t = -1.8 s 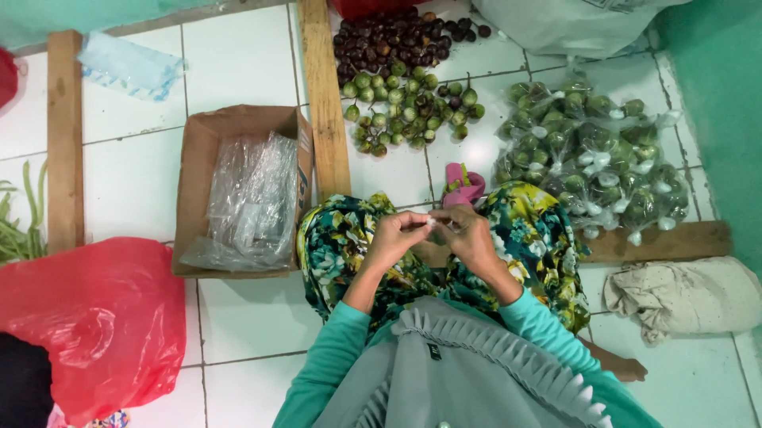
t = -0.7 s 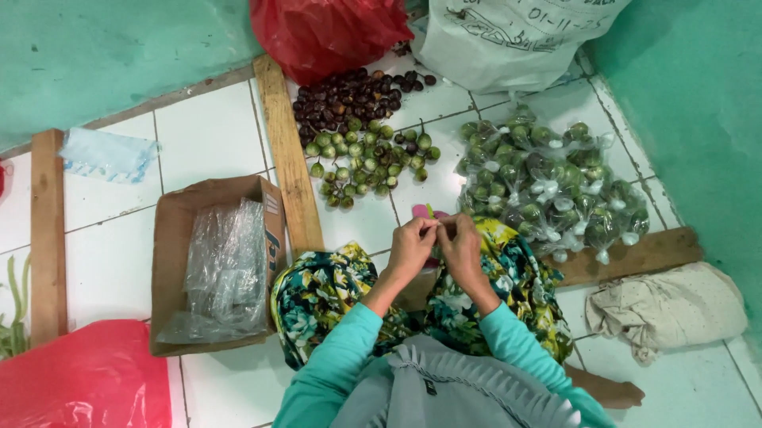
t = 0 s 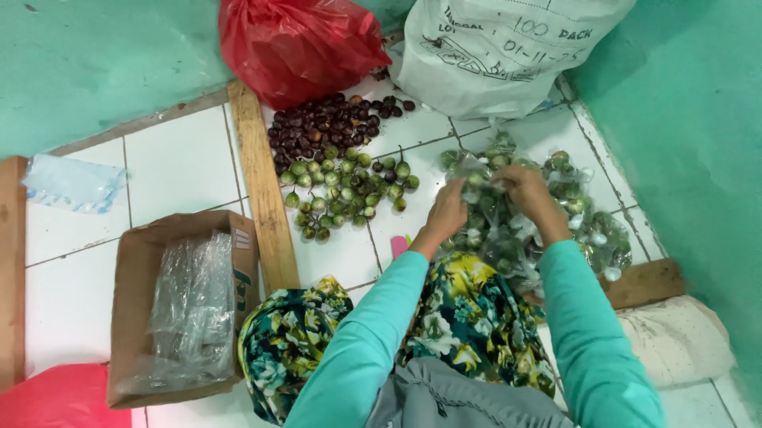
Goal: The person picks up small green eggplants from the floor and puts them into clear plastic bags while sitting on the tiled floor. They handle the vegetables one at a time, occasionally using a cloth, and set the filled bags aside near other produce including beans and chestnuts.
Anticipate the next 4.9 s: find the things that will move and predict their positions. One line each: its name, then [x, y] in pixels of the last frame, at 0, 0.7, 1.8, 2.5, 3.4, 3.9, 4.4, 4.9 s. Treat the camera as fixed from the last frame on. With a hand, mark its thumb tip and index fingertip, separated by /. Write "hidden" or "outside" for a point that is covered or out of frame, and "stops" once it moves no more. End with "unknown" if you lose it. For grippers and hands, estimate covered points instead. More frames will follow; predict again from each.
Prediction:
pink cloth: [399, 246] [399, 246] [399, 246] [399, 246] [409, 270] [394, 257] [410, 251] [435, 276]
yellow-green knife: [408, 240] [408, 240] [408, 240] [408, 240] [419, 251] [407, 240] [429, 233] [457, 259]
clear plastic bag: hidden hidden [221, 317] [225, 275] [351, 266] hidden hidden hidden
small green eggplant: hidden hidden hidden hidden hidden [358, 208] [371, 218] [364, 280]
left hand: [461, 206]/[463, 182] [465, 223]/[465, 197] [235, 338]/[237, 338] [209, 336]/[214, 333] [363, 284]/[355, 291] [376, 223]/[366, 212] [377, 221]/[366, 220] [357, 288]/[362, 275]
right hand: [499, 183]/[491, 180] [482, 199]/[471, 192] [249, 327]/[252, 324] [230, 313]/[215, 318] [406, 284]/[406, 265] [411, 251]/[411, 236] [431, 246]/[436, 229] [468, 296]/[473, 261]

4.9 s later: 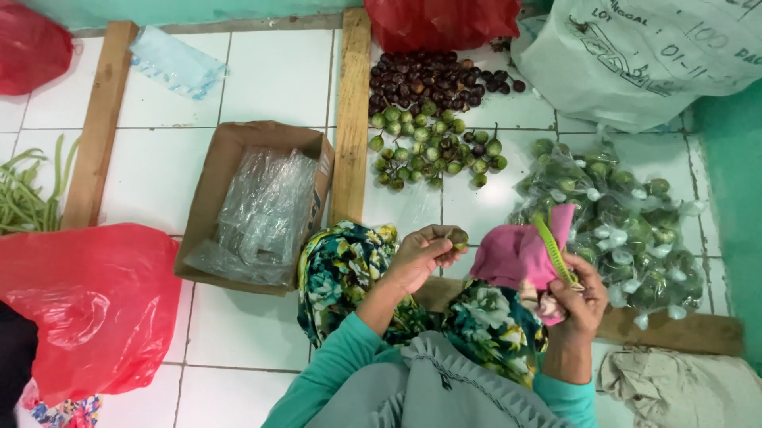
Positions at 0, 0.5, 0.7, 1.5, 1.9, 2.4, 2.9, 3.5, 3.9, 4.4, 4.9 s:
pink cloth: [522, 258] [433, 288] [460, 289] [457, 302] [462, 301] [450, 303] [452, 300] [457, 312] [456, 314] [471, 282] [448, 264]
yellow-green knife: [552, 248] [444, 288] [454, 265] [487, 276] [491, 279] [459, 283] [468, 276] [465, 281] [472, 282] [493, 249] hidden
small green eggplant: [458, 238] [457, 267] [457, 280] [455, 282] [452, 288] hidden hidden hidden hidden [440, 264] [435, 244]
left hand: [450, 243]/[455, 233] [459, 292]/[455, 292] [450, 274]/[456, 275] [448, 279]/[447, 281] [447, 277]/[451, 283] [447, 278]/[449, 276] [447, 278]/[445, 281] [450, 274]/[452, 283] [452, 274]/[453, 279] [436, 258]/[433, 259] [439, 238]/[437, 242]
right hand: [555, 286]/[569, 256] [456, 294]/[452, 276] [481, 265]/[478, 269] [473, 279]/[469, 288] [482, 273]/[477, 287] [449, 299]/[457, 287] [454, 292]/[466, 282] [449, 299]/[458, 288] [457, 291]/[462, 291] [477, 250]/[495, 240] [433, 253]/[432, 234]

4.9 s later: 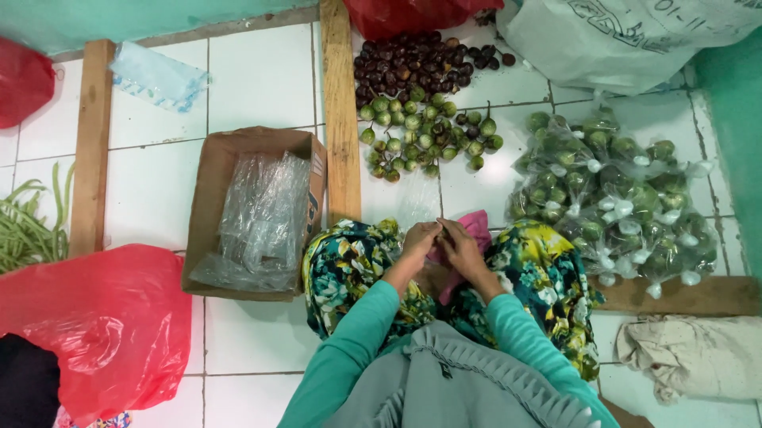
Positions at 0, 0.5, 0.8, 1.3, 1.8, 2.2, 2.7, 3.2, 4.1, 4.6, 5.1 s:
pink cloth: [467, 244] [467, 244] [467, 244] [467, 244] [467, 244] [467, 244] [467, 244] [446, 255] [454, 268] [489, 224] [455, 257]
clear plastic bag: [416, 208] [417, 223] [422, 222] [406, 249] [401, 257] [403, 264] [397, 244] [442, 187] hidden hidden [403, 240]
small green eggplant: [439, 229] [446, 235] [464, 210] [431, 239] [424, 268] [431, 246] hidden hidden hidden hidden [402, 242]
small green eggplant: [475, 163] [475, 163] [475, 163] [475, 163] [475, 163] [475, 163] [475, 163] [475, 163] [481, 163] [453, 195] [449, 248]
left hand: [443, 223]/[442, 226] [414, 202]/[410, 204] [420, 220]/[416, 217] [413, 227]/[412, 223] [401, 230]/[398, 229] [416, 244]/[413, 242] [393, 223]/[391, 224] [436, 193]/[440, 184] [480, 172]/[476, 160] [451, 200]/[449, 187] [456, 259]/[451, 235]
right hand: [439, 239]/[436, 219] [441, 239]/[445, 223] [461, 218]/[465, 199] [423, 253]/[423, 229] [416, 280]/[416, 259] [422, 262]/[431, 242] [445, 231]/[441, 228] [443, 253]/[439, 238] [436, 257]/[443, 253] [498, 215]/[497, 211] [464, 225]/[462, 223]

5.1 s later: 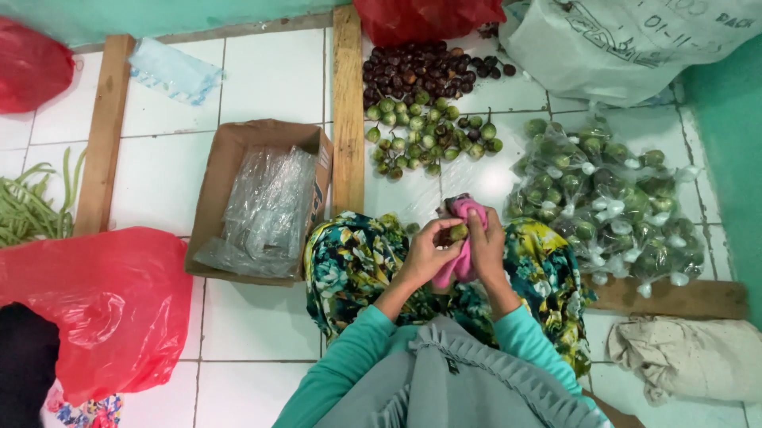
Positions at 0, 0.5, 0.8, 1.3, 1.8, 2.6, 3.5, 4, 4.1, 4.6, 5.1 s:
pink cloth: [462, 241] [450, 253] [450, 245] [457, 251] [446, 246] [452, 257] [455, 255] [463, 254] [463, 253] [447, 247] [447, 247]
clear plastic bag: [421, 201] [421, 201] [421, 201] [421, 201] [421, 201] [421, 201] [421, 201] [421, 201] [421, 201] [421, 201] [463, 184]
small green eggplant: [457, 232] [449, 235] [447, 236] [444, 239] [433, 240] [442, 241] [445, 238] [458, 232] [460, 231] [471, 225] [483, 224]
left hand: [463, 243]/[459, 221] [457, 246]/[449, 222] [444, 242]/[439, 216] [445, 250]/[436, 227] [442, 247]/[433, 222] [444, 250]/[440, 230] [451, 250]/[445, 232] [463, 232]/[462, 236] [457, 232]/[458, 238] [483, 213]/[473, 226] [449, 187]/[446, 190]
right hand: [471, 212]/[470, 211] [458, 220]/[449, 223] [456, 236]/[452, 237] [464, 237]/[463, 230] [437, 245]/[440, 228] [455, 240]/[451, 231] [454, 244]/[456, 229] [468, 238]/[468, 227] [469, 232]/[470, 224] [470, 222]/[477, 203] [487, 213]/[491, 203]

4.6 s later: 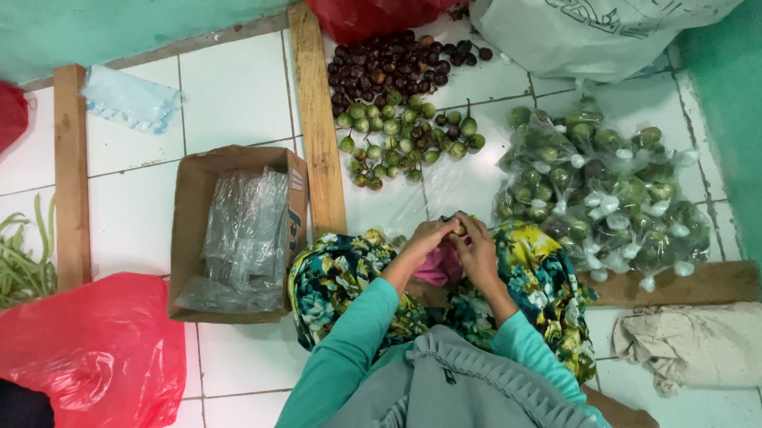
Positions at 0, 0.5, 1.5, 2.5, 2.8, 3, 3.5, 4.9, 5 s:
pink cloth: [438, 260] [438, 260] [438, 260] [438, 260] [438, 260] [438, 260] [459, 234] [453, 238] [428, 249]
clear plastic bag: [437, 200] [442, 192] [394, 242] [375, 252] [368, 234] [359, 220] [373, 183] stops
small green eggplant: [399, 241] hidden hidden hidden [371, 235] [371, 233] [378, 220] stops
small green eggplant: [458, 226] [471, 222] [418, 225] [389, 233] [381, 236] [384, 234] [390, 221] stops
left hand: [466, 220]/[458, 231] [430, 190]/[427, 193] [384, 238]/[386, 234] [368, 241]/[370, 238] [348, 227]/[349, 225] [330, 210]/[331, 205] [444, 213]/[451, 206] [419, 224]/[421, 208] [425, 232]/[426, 218]
right hand: [453, 232]/[458, 210] [469, 221]/[474, 209] [415, 220]/[416, 222] [380, 250]/[368, 242] [398, 223]/[390, 216] [434, 229]/[424, 216] [436, 244]/[431, 228] [460, 225]/[467, 195] [434, 229]/[441, 209]

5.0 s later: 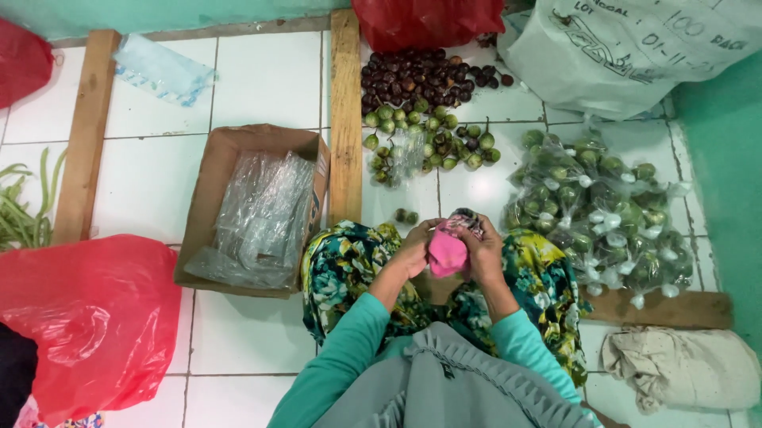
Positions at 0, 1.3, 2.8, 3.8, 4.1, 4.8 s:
pink cloth: [450, 245] [438, 276] [449, 278] [450, 283] [449, 286] [447, 279]
left hand: [446, 231]/[446, 219] [445, 272]/[430, 220] [445, 273]/[425, 220] [441, 267]/[401, 216] [447, 276]/[415, 219] [444, 275]/[433, 226]
right hand: [457, 227]/[466, 209] [442, 249]/[448, 246] [453, 262]/[459, 231] [464, 254]/[466, 253] [453, 251]/[455, 257] [453, 248]/[451, 251]

